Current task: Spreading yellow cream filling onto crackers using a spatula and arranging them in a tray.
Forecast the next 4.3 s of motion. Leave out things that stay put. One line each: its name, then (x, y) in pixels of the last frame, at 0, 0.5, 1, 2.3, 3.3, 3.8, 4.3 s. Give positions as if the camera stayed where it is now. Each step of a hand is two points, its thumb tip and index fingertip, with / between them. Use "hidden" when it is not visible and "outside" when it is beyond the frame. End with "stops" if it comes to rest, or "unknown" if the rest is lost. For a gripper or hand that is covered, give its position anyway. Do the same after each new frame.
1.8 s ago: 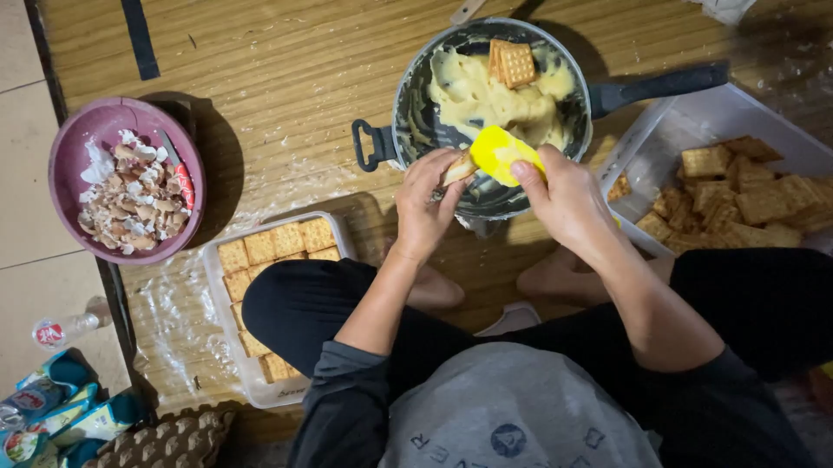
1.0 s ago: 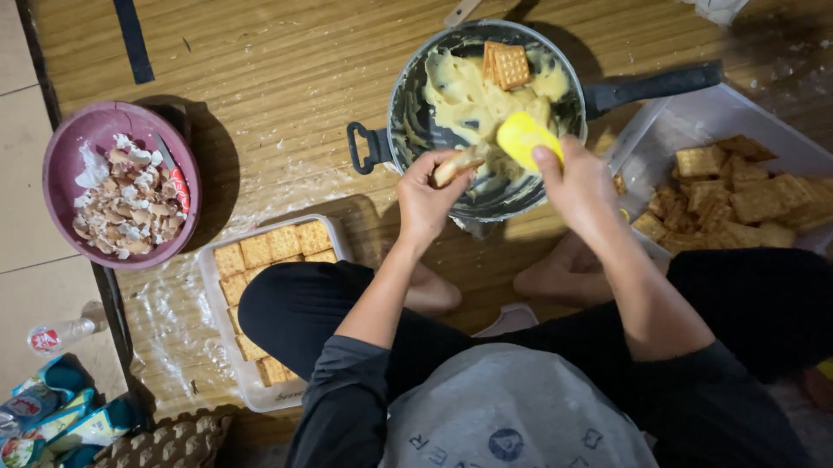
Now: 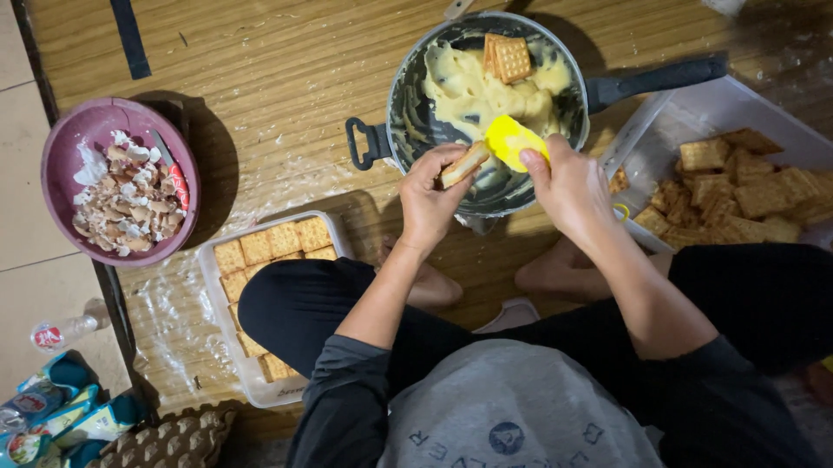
yellow spatula: (518, 144) (581, 162) (485, 161) (504, 156) (550, 146) (512, 148) (509, 152)
cream-filled cracker sandwich: (465, 164) (457, 159) (448, 169) (457, 167) stops
right hand: (527, 153)/(544, 157) (585, 164)/(608, 172) (496, 169)/(515, 168) (515, 164)/(531, 164) (557, 152)/(575, 163) (518, 156)/(536, 156) (516, 161)/(533, 164)

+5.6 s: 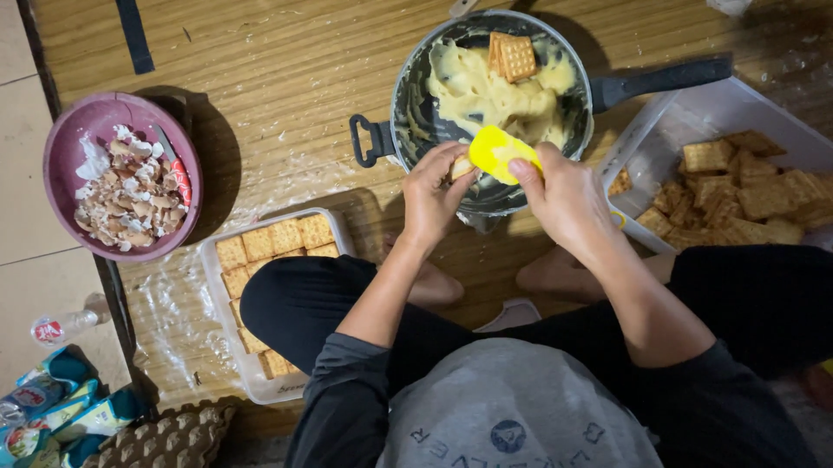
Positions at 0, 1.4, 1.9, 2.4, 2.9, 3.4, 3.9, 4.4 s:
yellow spatula: (504, 156) (493, 162) (567, 146) (582, 141) (482, 161) (536, 144) (598, 162) (506, 158)
left hand: (483, 172)/(473, 151) (472, 166)/(464, 150) (480, 168)/(469, 151) (475, 173)/(455, 155) (468, 168)/(459, 149) (482, 175)/(472, 158) (474, 178)/(438, 140) (473, 173)/(466, 151)
right hand: (514, 164)/(532, 166) (506, 171)/(527, 175) (574, 149)/(586, 160) (586, 149)/(611, 155) (494, 168)/(516, 176) (539, 153)/(559, 162) (609, 164)/(624, 176) (508, 168)/(531, 161)

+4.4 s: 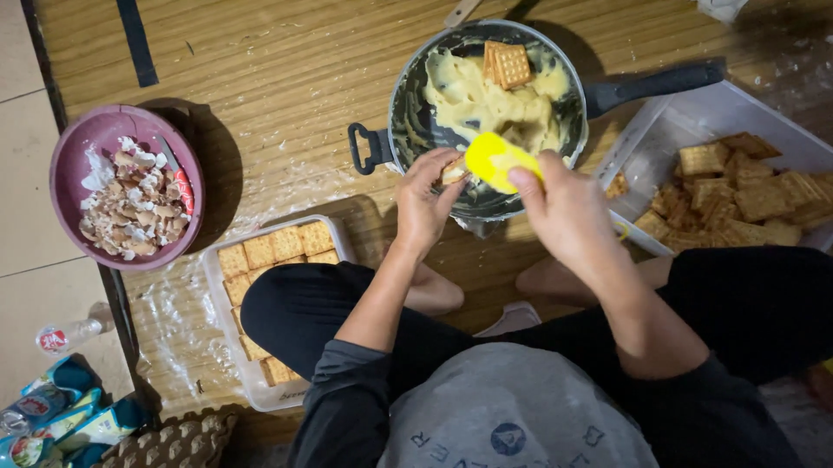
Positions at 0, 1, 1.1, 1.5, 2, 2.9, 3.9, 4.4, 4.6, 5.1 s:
yellow spatula: (502, 164) (547, 121) (524, 117) (488, 133) (512, 126) (503, 133) (591, 143) (535, 158) (531, 162) (567, 148)
cream-filled cracker sandwich: (454, 170) (448, 163) (449, 164) (454, 178) (475, 160) (452, 173) (282, 358) (284, 362) (280, 360) (277, 363)
left hand: (471, 179)/(463, 158) (411, 147)/(448, 143) (408, 147)/(449, 145) (426, 158)/(454, 157) (395, 147)/(472, 161) (437, 164)/(450, 173) (292, 356)/(289, 361) (309, 384)/(303, 381) (301, 386)/(299, 379) (283, 371)/(280, 365)
right hand: (504, 173)/(527, 166) (516, 159)/(537, 143) (487, 162)/(518, 139) (459, 183)/(493, 153) (491, 141)/(505, 152) (487, 148)/(495, 157) (579, 148)/(579, 163) (523, 183)/(532, 190) (519, 191)/(530, 193) (548, 183)/(565, 178)

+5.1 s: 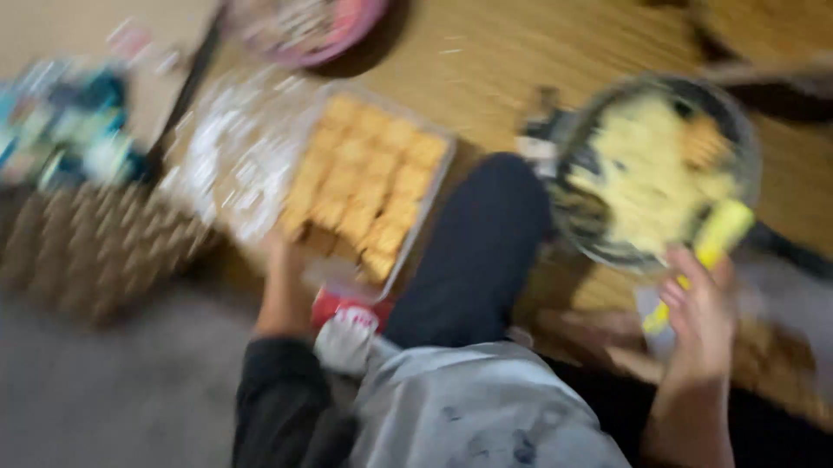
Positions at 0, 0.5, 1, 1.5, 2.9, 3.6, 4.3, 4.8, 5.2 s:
yellow spatula: (720, 237) outside outside outside (612, 164) (664, 172) (699, 187) (646, 180) (606, 177)
square cracker: (704, 142) (704, 142) (709, 114) hidden (541, 110) (615, 171) (608, 143) (585, 138) (558, 106)
left hand: (289, 219)/(287, 212) (573, 103)/(516, 36) (724, 163)/(764, 132) (736, 135)/(736, 128) (533, 94)/(546, 93) (610, 152)/(626, 150) (613, 132)/(632, 126) (584, 125)/(605, 117) (553, 92)/(573, 80)
right hand: (673, 251)/(692, 258) outside outside outside (617, 169)/(605, 179) (660, 204)/(665, 190) (710, 240)/(713, 221) (675, 207)/(677, 195) (611, 188)/(614, 205)

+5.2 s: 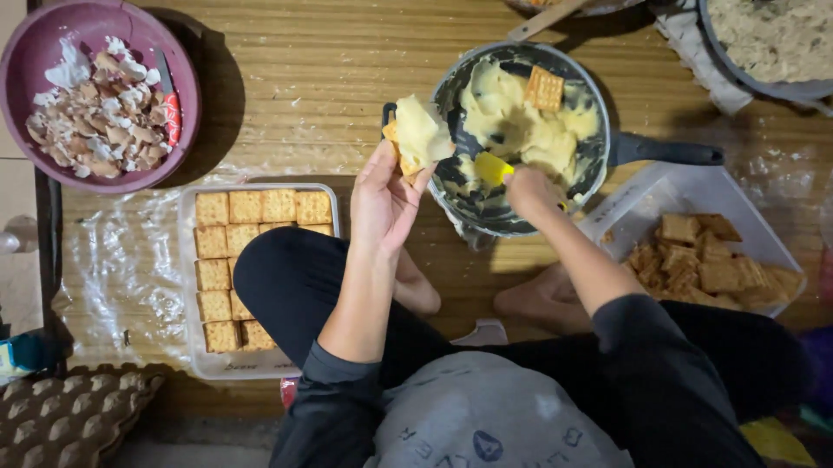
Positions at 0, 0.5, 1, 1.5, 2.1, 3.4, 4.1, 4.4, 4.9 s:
yellow spatula: (493, 169) (456, 145) (486, 93) (482, 147) (484, 178) (509, 195) hidden hidden hidden
square cracker: (409, 144) (403, 136) (400, 136) (435, 155) (418, 144) (461, 167) (460, 168) (473, 175) (474, 175)
square cracker: (544, 88) (544, 88) (544, 88) (544, 88) (544, 88) (503, 163) (485, 183) stops
left hand: (389, 146)/(401, 127) (384, 137)/(395, 115) (383, 140)/(394, 122) (422, 151)/(437, 130) (400, 145)/(413, 128) (413, 146)/(464, 141) (487, 189)/(467, 143) (483, 187)/(466, 146) (484, 184)/(470, 151)
right hand: (501, 178)/(513, 189) (455, 154)/(452, 165) (497, 105)/(500, 123) (510, 151)/(505, 140) (509, 161)/(517, 163) (522, 161)/(523, 148) (494, 197)/(500, 153) (484, 204)/(497, 167) (483, 204)/(498, 170)

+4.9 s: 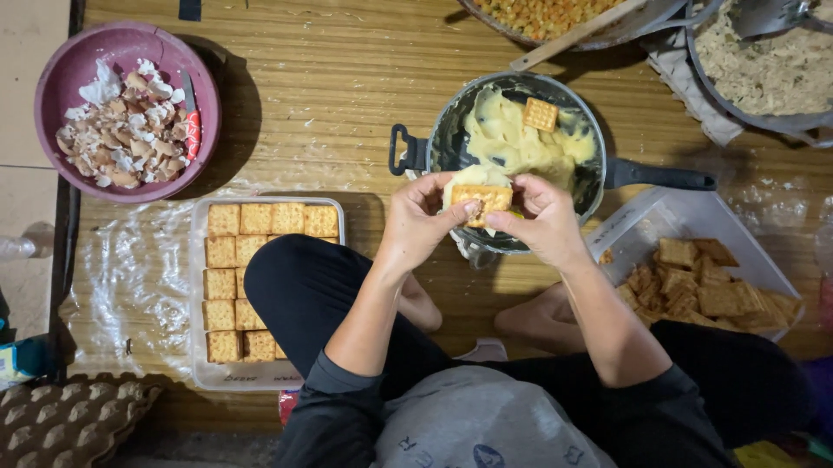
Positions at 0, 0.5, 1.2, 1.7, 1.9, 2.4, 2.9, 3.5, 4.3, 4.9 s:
yellow spatula: hidden hidden (494, 212) (529, 171) (525, 189) (502, 196) (527, 190) (532, 188) (523, 200) (554, 200)
square cracker: (472, 198) (478, 195) (450, 186) (461, 183) (468, 185) (468, 197) (480, 195) (486, 189) (480, 204) (478, 190)
square cracker: (480, 205) (482, 201) (456, 191) (468, 188) (474, 190) (471, 203) (484, 200) (489, 196) (482, 210) (479, 196)
left hand: (482, 206)/(469, 176) (486, 219)/(464, 170) (469, 188)/(455, 180) (480, 198)/(461, 180) (476, 199)/(462, 176) (478, 204)/(473, 180) (484, 215)/(482, 190) (488, 214)/(481, 184) (494, 210)/(487, 189) (493, 201)/(475, 183)
right hand: (480, 224)/(495, 193) (482, 221)/(496, 190) (497, 217)/(497, 212) (548, 198)/(543, 203) (538, 211)/(547, 208) (518, 216)/(538, 215) (533, 208)/(551, 210) (535, 206)/(546, 207) (539, 219)/(551, 220) (565, 209)/(576, 217)

